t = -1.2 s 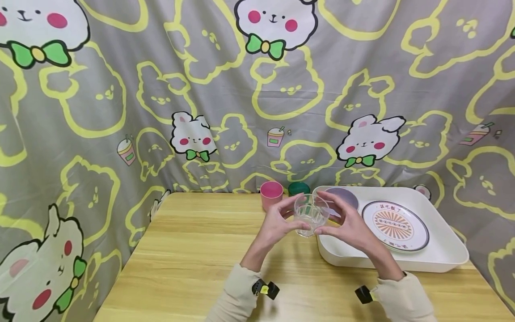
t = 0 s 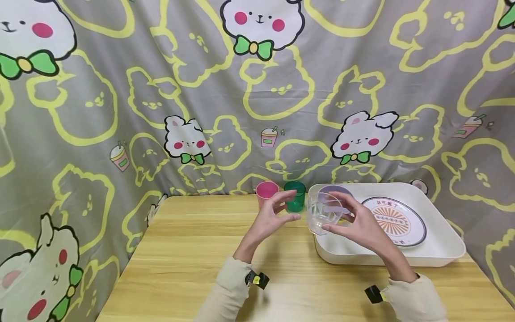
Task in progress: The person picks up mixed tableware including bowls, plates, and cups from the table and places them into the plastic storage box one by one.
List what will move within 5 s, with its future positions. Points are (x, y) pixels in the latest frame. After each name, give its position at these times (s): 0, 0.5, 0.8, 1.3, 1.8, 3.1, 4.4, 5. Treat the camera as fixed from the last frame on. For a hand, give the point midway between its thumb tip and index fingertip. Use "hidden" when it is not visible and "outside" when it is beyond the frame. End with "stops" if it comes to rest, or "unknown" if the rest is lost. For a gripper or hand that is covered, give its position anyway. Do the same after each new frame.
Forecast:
clear plastic cup: (324, 212) (339, 218) (343, 225) (346, 233) (347, 236) (343, 240) stops
left hand: (299, 204) (291, 193) (280, 190) (269, 191) (267, 192) stops
right hand: (327, 211) (342, 214) (346, 222) (349, 230) (349, 235) (352, 226) (336, 195) (320, 193)

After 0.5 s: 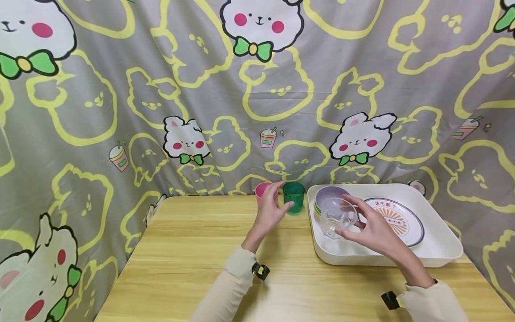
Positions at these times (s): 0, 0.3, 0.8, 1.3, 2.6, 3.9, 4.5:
clear plastic cup: (337, 218) (341, 226) (344, 234) (345, 237) (342, 240) stops
pink cup: (262, 191) (262, 191) (268, 195) (266, 197) (266, 198) (269, 199) (269, 201)
left hand: (290, 193) (279, 190) (268, 191) (266, 193) stops
right hand: (340, 215) (344, 222) (348, 230) (347, 235) (350, 227) (335, 196) (319, 194)

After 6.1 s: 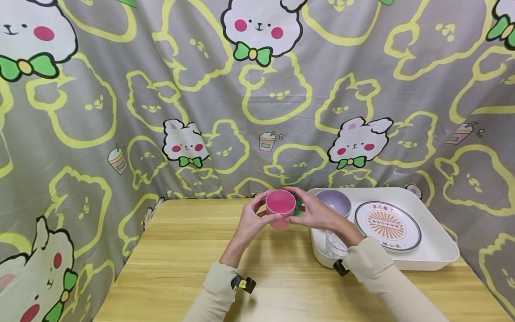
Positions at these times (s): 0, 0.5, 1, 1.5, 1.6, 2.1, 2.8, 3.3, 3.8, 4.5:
pink cup: (280, 207) (289, 206) (305, 206) (325, 212) (330, 213) (348, 222) (346, 230) stops
green translucent cup: (297, 207) (297, 207) (297, 207) (297, 207) (297, 207) (289, 199) (291, 199) (290, 199) (288, 198) (279, 199)
left hand: (278, 203) (284, 199) (282, 192) (286, 194) (285, 195) (289, 194) (293, 194) (290, 193) (288, 191) (281, 192)
right hand: (284, 205) (293, 203) (309, 202) (329, 211) (335, 212) (352, 222) (351, 230) (349, 230) (351, 232) (353, 224)

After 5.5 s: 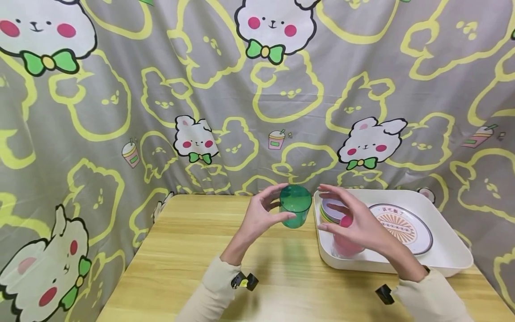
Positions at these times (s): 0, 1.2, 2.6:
green translucent cup: (295, 206) (302, 215) (364, 219)
left hand: (292, 201) (300, 208) (238, 210)
right hand: (322, 208) (309, 211) (369, 219)

